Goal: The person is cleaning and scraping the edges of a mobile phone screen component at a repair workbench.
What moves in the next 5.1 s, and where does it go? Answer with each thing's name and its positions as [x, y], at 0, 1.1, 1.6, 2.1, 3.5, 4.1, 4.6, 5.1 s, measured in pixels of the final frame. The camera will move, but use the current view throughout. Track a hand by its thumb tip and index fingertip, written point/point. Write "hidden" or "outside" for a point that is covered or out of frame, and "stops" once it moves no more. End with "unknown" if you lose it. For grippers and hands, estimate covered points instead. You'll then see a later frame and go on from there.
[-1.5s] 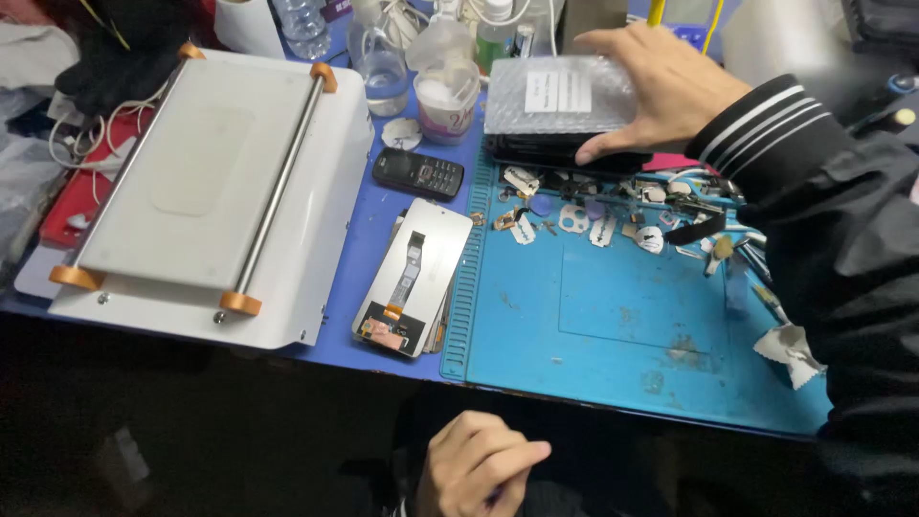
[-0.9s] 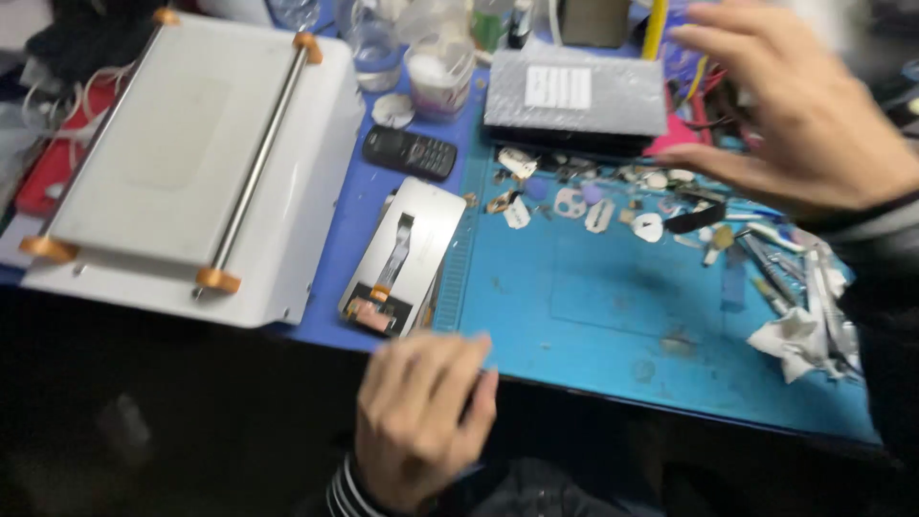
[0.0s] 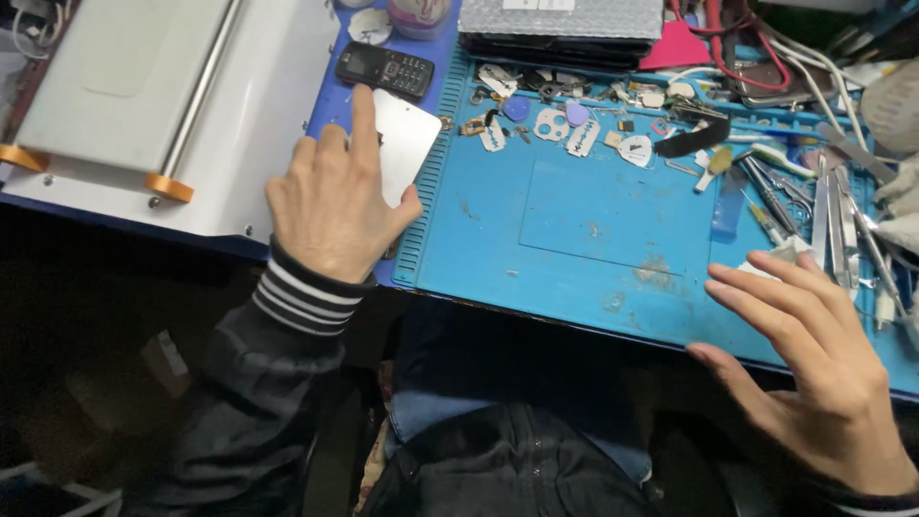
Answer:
phone screen with flex cable: [399, 144] [607, 285] [602, 281] [590, 246] stops
grey cleaning rag: [902, 208] [902, 208] [902, 208] hidden [583, 435] [340, 374] [328, 350] [399, 354]
clear spray bottle: outside outside outside outside outside outside [329, 45] [355, 209]
left hand: [400, 180]/[352, 81] [605, 319]/[593, 224] [581, 307]/[612, 238] [515, 370]/[523, 344] [571, 441]/[609, 385] [373, 390]/[358, 405] [334, 378]/[324, 356] [370, 371]/[371, 349]
right hand: [699, 363]/[712, 290] [674, 276]/[704, 215] [570, 419]/[600, 434] [545, 453]/[550, 451] [669, 462]/[649, 429] outside unknown

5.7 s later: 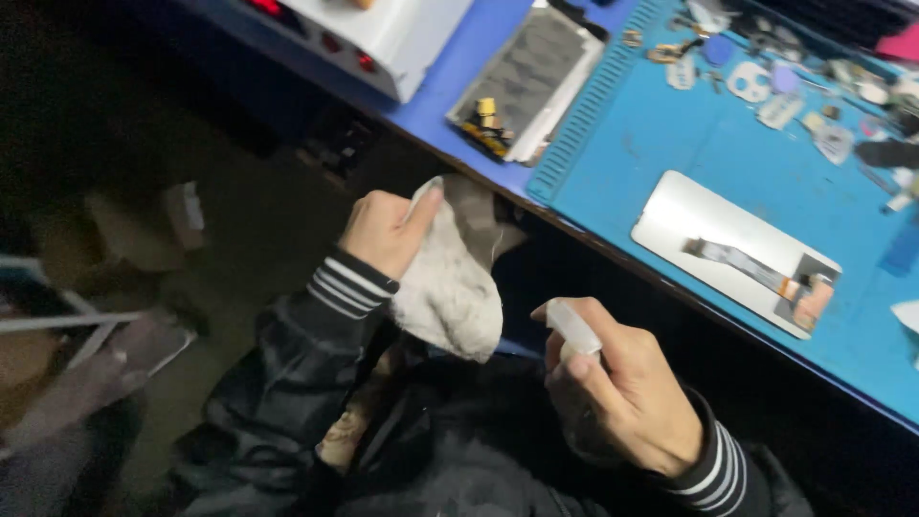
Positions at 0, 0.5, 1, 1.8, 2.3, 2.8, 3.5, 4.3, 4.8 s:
grey cleaning rag: [448, 287] [452, 242] [440, 258] [485, 258] [477, 265] [587, 315] [674, 412] [882, 424] [812, 345]
clear spray bottle: [579, 376] [514, 354] [496, 363] hidden hidden outside hidden hidden hidden
left hand: [440, 201]/[401, 253] [433, 244]/[422, 276] [422, 246]/[408, 296] [461, 251]/[433, 281] [452, 270]/[460, 273] [554, 349]/[538, 367] [699, 376]/[684, 377] [758, 340]/[769, 335] [707, 251]/[723, 238]
right hand: [565, 353]/[540, 315] [518, 331]/[483, 290] [498, 344]/[477, 318] unknown

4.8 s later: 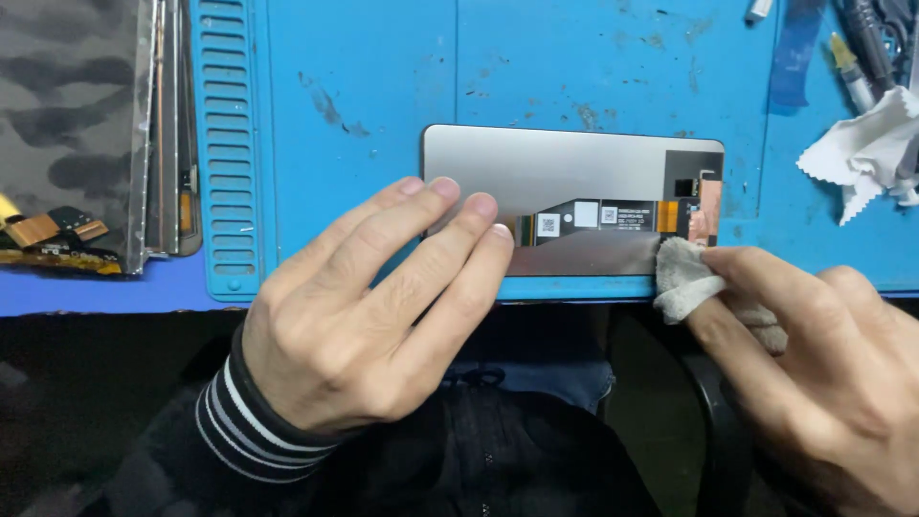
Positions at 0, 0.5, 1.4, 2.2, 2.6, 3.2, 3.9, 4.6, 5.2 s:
phone screen with flex cable: [572, 201] [578, 200] [594, 211] [569, 210] [565, 218] [572, 211] [580, 184] [569, 186] [567, 188]
grey cleaning rag: [696, 284] [722, 296] [639, 281] [614, 309] [627, 240] [485, 264] [480, 246] [478, 206] [521, 189]
left hand: [488, 251]/[498, 228] [480, 243]/[479, 240] [498, 256]/[506, 249] [598, 424]/[561, 246] [458, 290]/[448, 264] [432, 266]/[416, 301] [462, 223]/[500, 251] [456, 223]/[477, 225] [457, 240]/[444, 236]
right hand: [725, 330]/[685, 293] [707, 335]/[702, 284] [666, 308]/[653, 264] [637, 343]/[620, 312] [663, 272]/[639, 216] [563, 277]/[517, 233] [544, 276]/[494, 240] [531, 293]/[467, 242] [571, 265]/[517, 215]

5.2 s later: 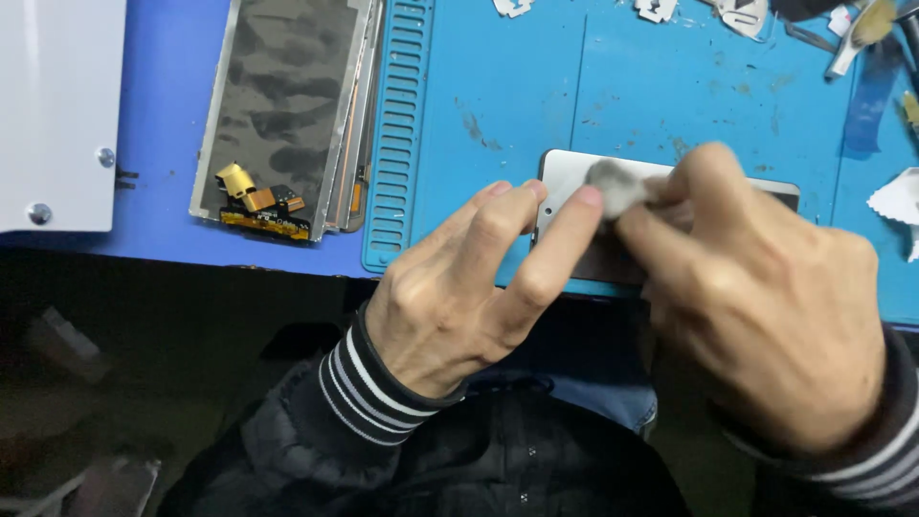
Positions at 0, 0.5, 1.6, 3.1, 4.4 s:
phone screen with flex cable: [653, 194] [694, 185] [683, 213] [668, 232] [699, 238]
grey cleaning rag: [617, 190] [577, 193] [629, 223] [703, 229] [728, 308]
left hand: [564, 226]/[578, 207] [551, 256]/[556, 256] [556, 253]/[552, 262] [547, 253]/[551, 261] [654, 305]/[693, 279]
right hand: [656, 256]/[613, 210] [623, 242]/[606, 217] [668, 261]/[650, 234] [725, 289]/[723, 265] [775, 345]/[776, 341]

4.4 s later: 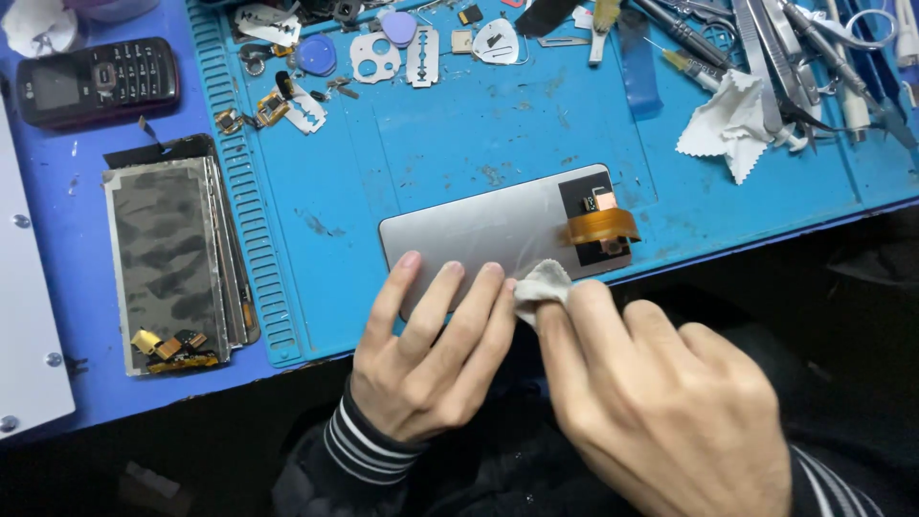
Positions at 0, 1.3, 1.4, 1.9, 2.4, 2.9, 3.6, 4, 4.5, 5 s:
phone screen with flex cable: [505, 240] [514, 240] [514, 238] [516, 236] [515, 234] [509, 235] [509, 231] stops
grey cleaning rag: [543, 289] [643, 345] [728, 343] [770, 213] [622, 182] [644, 193] [607, 176] [684, 248] [651, 248] [627, 188]
left hand: [496, 305]/[510, 275] [511, 305]/[523, 287] [545, 313]/[553, 293] [610, 258]/[624, 205] [583, 246]/[592, 206] [591, 237]/[584, 213] [578, 240]/[586, 203] [587, 245]/[597, 204] stops
right hand: [586, 306]/[590, 302] [683, 387]/[653, 344] [760, 385]/[715, 325] [775, 229]/[727, 194] [665, 208]/[633, 186] [683, 236]/[653, 198] [651, 208]/[615, 173] [720, 302]/[677, 254] [683, 254]/[662, 237] [662, 207]/[649, 186]

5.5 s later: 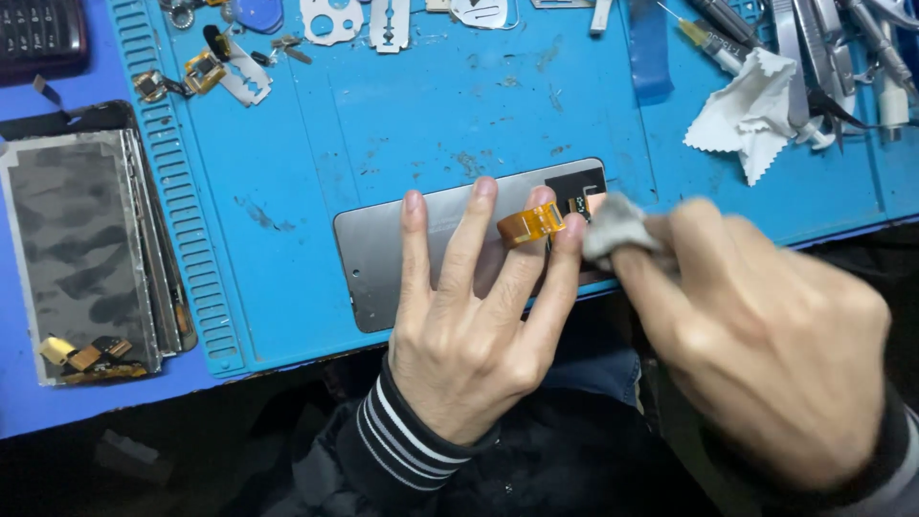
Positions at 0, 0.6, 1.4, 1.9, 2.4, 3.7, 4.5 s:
phone screen with flex cable: [472, 246] [470, 244] [468, 240] [461, 238] [481, 250] [504, 264] [490, 271]
grey cleaning rag: [620, 230] [608, 202] [658, 301] [636, 369] hidden outside outside
metal tweezers: [821, 50] [821, 50] [821, 50] [821, 50] [821, 50] outside [875, 231]
left hand: [554, 266]/[573, 216] [544, 265]/[566, 213] [536, 261]/[561, 210] [531, 257]/[558, 205] [546, 271]/[588, 216] [574, 304]/[606, 246] [563, 287]/[590, 237]
right hand: [647, 233]/[637, 210] [648, 236]/[637, 213] [707, 390]/[650, 309] [703, 404]/[648, 361] unknown

